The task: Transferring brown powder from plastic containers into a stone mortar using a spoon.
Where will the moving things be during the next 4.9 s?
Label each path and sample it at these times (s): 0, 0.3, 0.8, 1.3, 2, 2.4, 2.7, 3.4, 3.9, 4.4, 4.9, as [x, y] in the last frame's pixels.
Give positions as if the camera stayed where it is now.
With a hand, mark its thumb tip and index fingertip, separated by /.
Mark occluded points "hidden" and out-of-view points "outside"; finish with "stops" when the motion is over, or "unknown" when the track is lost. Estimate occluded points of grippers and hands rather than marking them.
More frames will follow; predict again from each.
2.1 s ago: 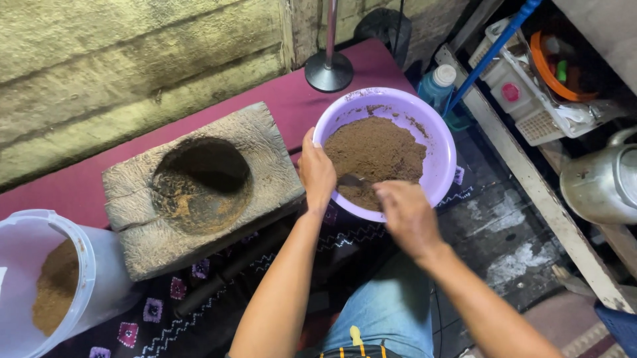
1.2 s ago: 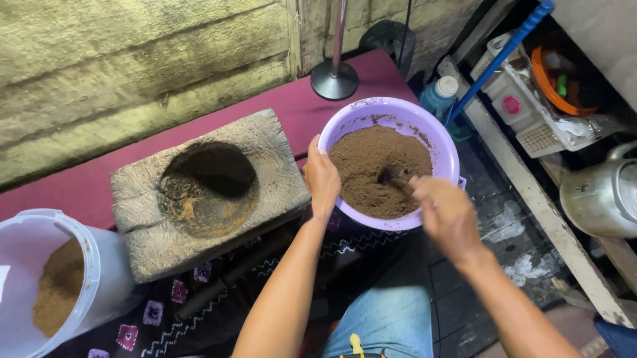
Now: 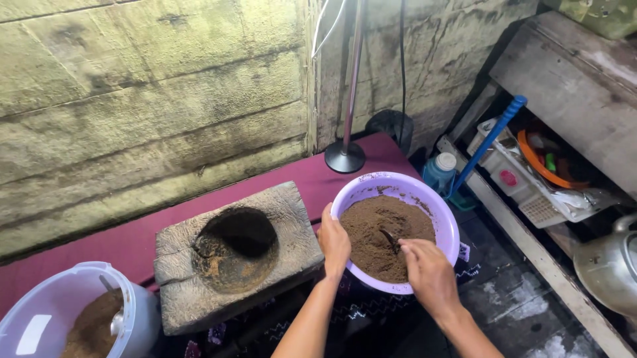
metal spoon: [394, 242] [376, 238] [389, 228] [427, 215] [439, 224] [407, 237] [427, 250] [435, 254] [423, 231] [418, 211] [414, 230]
right hand: [405, 250]/[399, 243] [391, 244]/[382, 240] [396, 242]/[393, 237] [437, 218]/[434, 215] [445, 221]/[446, 223] [417, 246]/[414, 242] [454, 267]/[447, 262] [444, 250]/[442, 251] [439, 245]/[434, 242] [428, 218]/[423, 215] [430, 242]/[425, 239]

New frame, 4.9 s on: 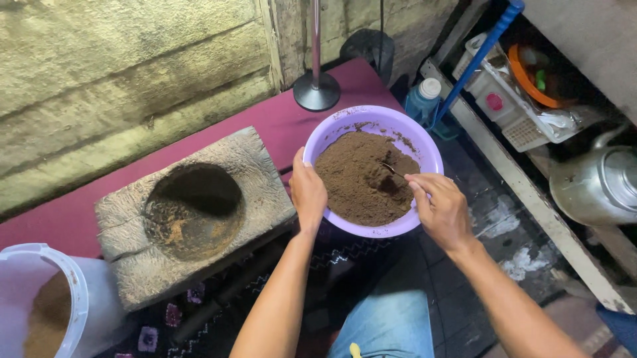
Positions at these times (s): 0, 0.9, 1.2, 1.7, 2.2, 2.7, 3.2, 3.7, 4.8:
metal spoon: [395, 172] [367, 132] [405, 155] [384, 175] [415, 173] [395, 179] [341, 153] [364, 214] [374, 184]
right hand: [412, 184]/[407, 181] [382, 136]/[374, 133] [422, 165]/[416, 165] [394, 179]/[391, 178] [413, 176]/[412, 168] [412, 197]/[405, 191] [357, 156]/[352, 154] [383, 227]/[374, 220] [392, 190]/[386, 184]

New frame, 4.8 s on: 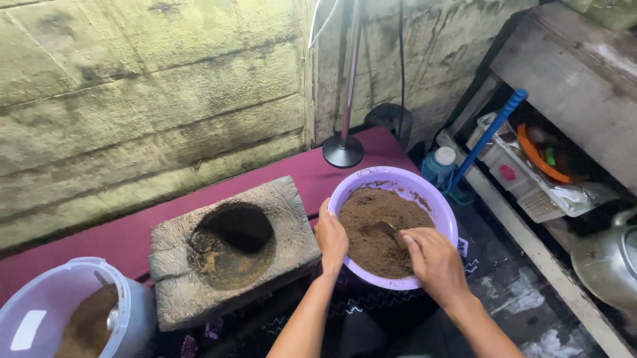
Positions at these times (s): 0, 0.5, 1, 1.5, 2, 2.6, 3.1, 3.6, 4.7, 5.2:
metal spoon: [391, 233] [386, 253] [408, 235] [406, 209] [388, 261] [397, 181] [387, 222] [366, 216] [394, 257] [394, 257]
right hand: [407, 239]/[402, 233] [397, 263]/[393, 254] [416, 242]/[411, 239] [421, 219]/[415, 216] [400, 275]/[394, 269] [414, 178]/[411, 177] [408, 239]/[399, 236] [378, 224]/[374, 222] [409, 267]/[403, 264] [411, 267]/[406, 265]

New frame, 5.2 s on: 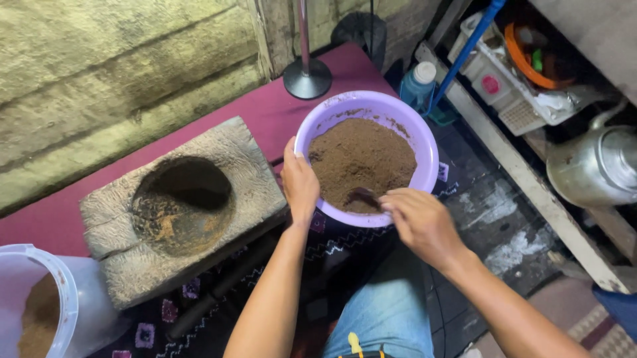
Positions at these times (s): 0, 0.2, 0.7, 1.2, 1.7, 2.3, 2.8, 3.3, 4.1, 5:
metal spoon: [371, 199] [419, 184] [377, 182] [412, 155] [386, 165] [391, 156] [365, 184] [336, 166] [369, 142] [334, 175]
right hand: [389, 207]/[384, 205] [435, 180]/[437, 181] [378, 205]/[374, 194] [419, 155]/[419, 155] [400, 181]/[395, 178] [404, 161]/[398, 156] [382, 196]/[376, 193] [354, 182]/[349, 182] [375, 148]/[372, 149] [336, 192]/[334, 183]

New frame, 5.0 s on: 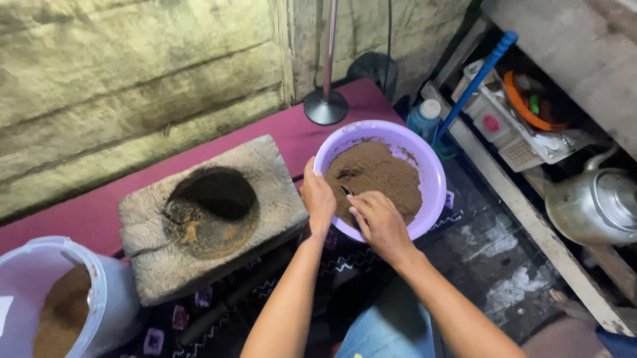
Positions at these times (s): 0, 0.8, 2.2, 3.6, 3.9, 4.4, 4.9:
metal spoon: [348, 193] [348, 175] [410, 200] [370, 219] [394, 178] [363, 166] [372, 188]
right hand: [350, 209]/[348, 200] [356, 181]/[354, 183] [428, 198]/[421, 194] [385, 227]/[381, 222] [413, 187]/[410, 187] [375, 183]/[367, 177] [391, 193]/[387, 190]

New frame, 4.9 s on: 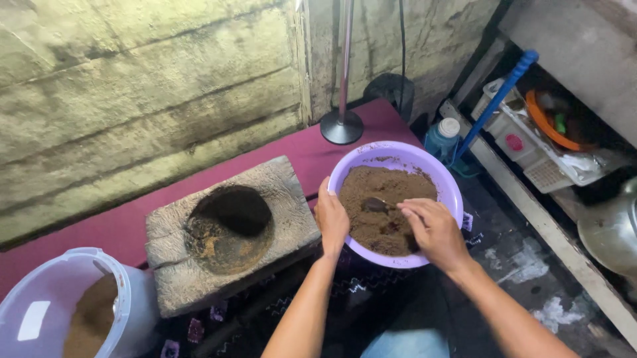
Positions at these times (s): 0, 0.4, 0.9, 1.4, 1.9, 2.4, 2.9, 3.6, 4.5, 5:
metal spoon: [385, 206] [366, 187] [376, 209] [413, 210] [397, 203] [389, 220] [388, 190] [392, 216] [420, 203] [408, 217]
right hand: [403, 211]/[399, 208] [378, 189]/[370, 188] [385, 222]/[380, 211] [427, 219]/[424, 210] [411, 219]/[405, 209] [407, 230]/[402, 222] [399, 204]/[395, 196] [406, 226]/[402, 218] [424, 207]/[420, 205] [422, 226]/[419, 221]

